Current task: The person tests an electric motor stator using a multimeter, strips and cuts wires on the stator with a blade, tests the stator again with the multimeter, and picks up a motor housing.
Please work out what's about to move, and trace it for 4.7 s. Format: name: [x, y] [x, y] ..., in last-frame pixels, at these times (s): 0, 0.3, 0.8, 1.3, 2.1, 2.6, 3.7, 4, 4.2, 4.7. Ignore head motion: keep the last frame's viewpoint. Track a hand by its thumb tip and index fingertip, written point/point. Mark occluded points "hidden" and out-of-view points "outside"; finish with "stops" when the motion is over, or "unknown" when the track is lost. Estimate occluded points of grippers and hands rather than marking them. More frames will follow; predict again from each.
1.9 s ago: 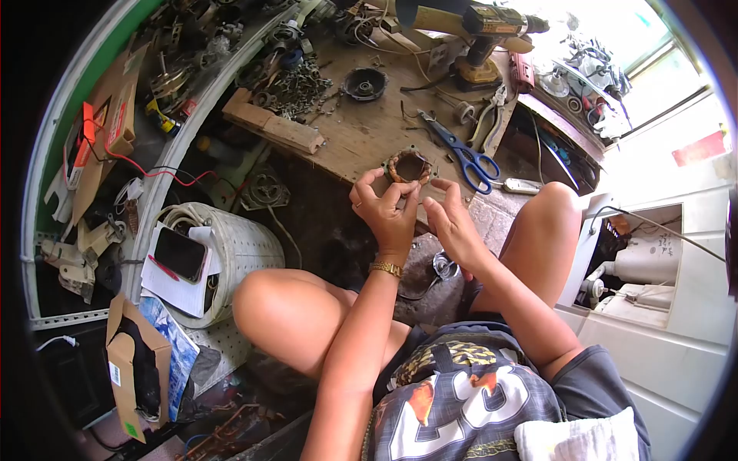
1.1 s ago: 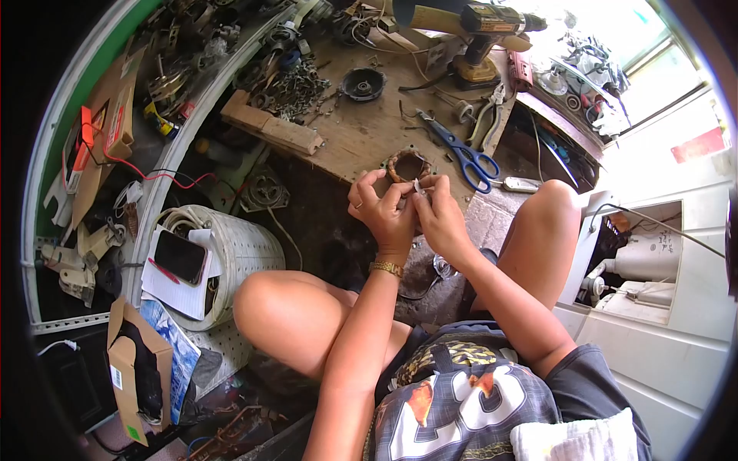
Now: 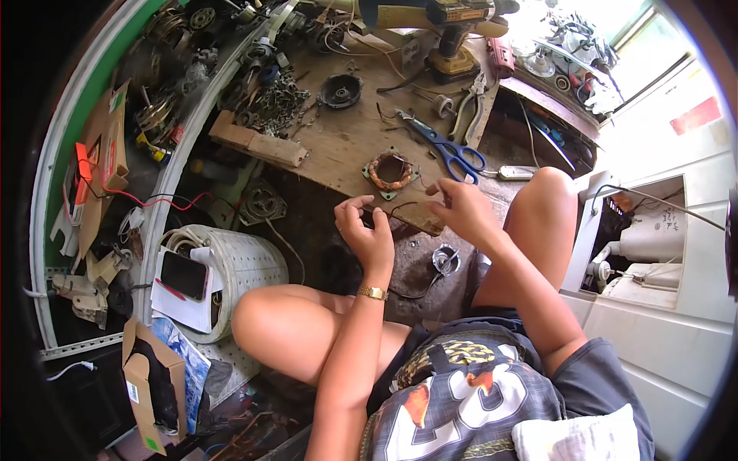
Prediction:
red-handled knife: [430, 211] [421, 194] [430, 192] [425, 194] [423, 195] [439, 193] [453, 235] [448, 234] [456, 242] hidden
left hand: [378, 210]/[371, 200] [398, 212]/[391, 208] [403, 202]/[402, 202] [398, 202]/[402, 198] [400, 201]/[404, 198] [397, 207]/[402, 207] [402, 216]/[405, 211] [401, 216]/[403, 210] [402, 217]/[401, 213] [395, 219]/[394, 216]
right hand: [431, 205]/[438, 196] [415, 206]/[427, 201] [419, 205]/[430, 199] [415, 203]/[426, 201] [415, 203]/[428, 198] [424, 197]/[432, 192] [410, 198]/[413, 209] [406, 198]/[409, 207] [404, 201]/[405, 207] [415, 219]/[409, 206]

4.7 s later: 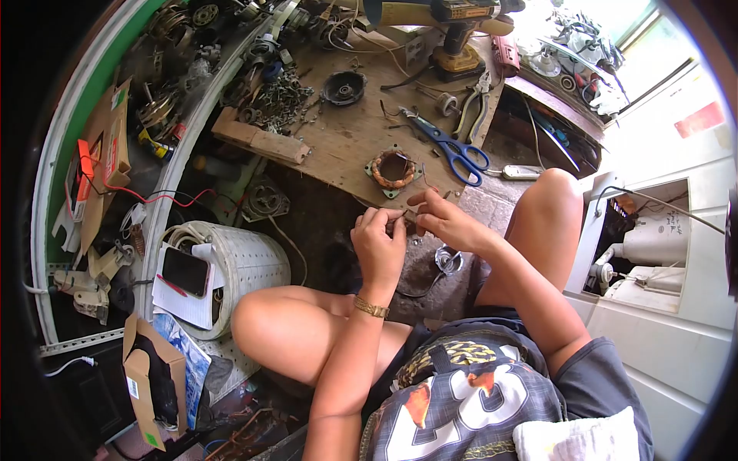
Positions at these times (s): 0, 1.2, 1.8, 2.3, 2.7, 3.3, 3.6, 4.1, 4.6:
red-handled knife: hidden hidden [431, 195] [438, 191] [447, 203] [464, 247] [438, 224] [434, 220] [432, 214]
left hand: [398, 217]/[397, 214] [384, 208]/[379, 212] [381, 193]/[383, 180] [407, 194]/[401, 191] stops
right hand: [418, 218]/[412, 205] [412, 220]/[416, 200] [416, 205]/[420, 204] [422, 196]/[425, 189] [413, 196]/[420, 185] [425, 208]/[427, 201] [414, 201]/[414, 191] stops

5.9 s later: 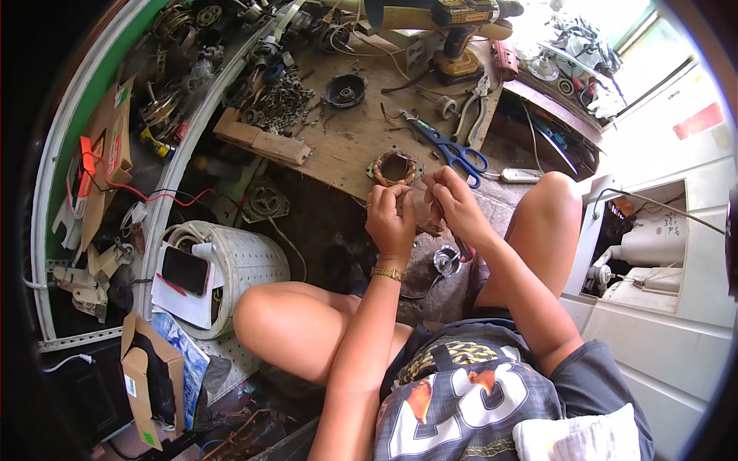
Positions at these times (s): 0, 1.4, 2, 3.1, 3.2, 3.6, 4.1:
red-handled knife: [455, 235] hidden [455, 234] [427, 202] [424, 200] [461, 252] [441, 253]
right hand: [432, 189]/[427, 184] [411, 192]/[414, 177] [434, 197]/[435, 180] [418, 203]/[424, 181] [415, 203]/[420, 181] [426, 202]/[428, 189] [411, 192]/[418, 188]

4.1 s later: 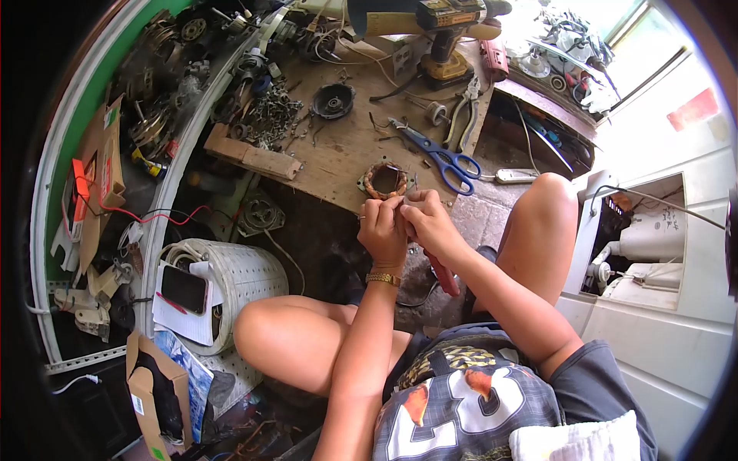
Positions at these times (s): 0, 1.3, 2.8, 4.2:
red-handled knife: [436, 264] [453, 116] [435, 126] [435, 126]
multimeter in orange box: [78, 192] [78, 192] [79, 198] [97, 237]
left hand: [400, 203]/[398, 200] [396, 190]/[388, 187] [71, 209]/[88, 202] [128, 322]/[129, 313]
right hand: [403, 204]/[410, 198] [402, 108]/[396, 100] [516, 163]/[512, 162] [288, 372]/[273, 355]

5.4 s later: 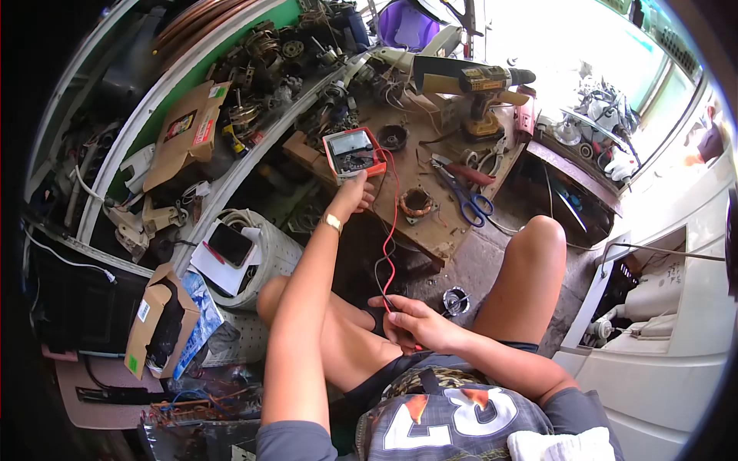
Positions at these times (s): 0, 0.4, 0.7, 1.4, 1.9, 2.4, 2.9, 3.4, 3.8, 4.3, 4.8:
red test probe with lead: [413, 343] [416, 330] [419, 320] [458, 307] [461, 294] [424, 276] [418, 253] [408, 250] [405, 256] [444, 247] [446, 249]
black test probe with lead: [391, 311] [401, 307] [408, 304] [426, 296] [390, 279] [399, 262] [395, 257] [399, 261] [393, 268] [393, 223] [399, 212]
left hand: [367, 173]/[373, 189] [417, 281]/[415, 259] [360, 235]/[357, 236] [420, 295]/[420, 279] [412, 297]/[405, 272] [409, 262]/[409, 271] [393, 264]/[399, 257] [398, 266]/[402, 258] [404, 263]/[402, 258] [404, 219]/[402, 214] [412, 207]/[408, 205]
right hand: [390, 315]/[371, 303] [390, 303]/[384, 307] [412, 333]/[400, 329] [443, 290]/[431, 283] [455, 277]/[443, 267] [421, 290]/[419, 263] [418, 262]/[410, 244] [412, 250]/[405, 244] [408, 257]/[403, 252] [446, 235]/[446, 232] [449, 241]/[450, 239]

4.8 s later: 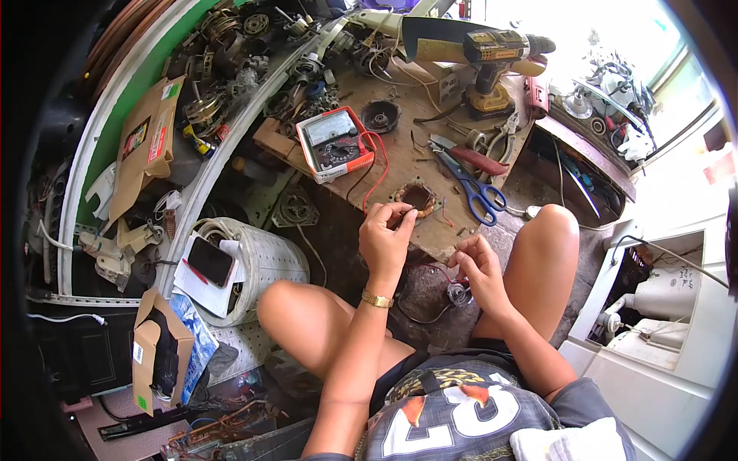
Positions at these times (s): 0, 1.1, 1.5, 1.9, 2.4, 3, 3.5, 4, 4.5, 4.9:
red test probe with lead: [454, 260] [449, 230] stops
right hand: [458, 252]/[458, 248] [439, 225]/[440, 222] stops

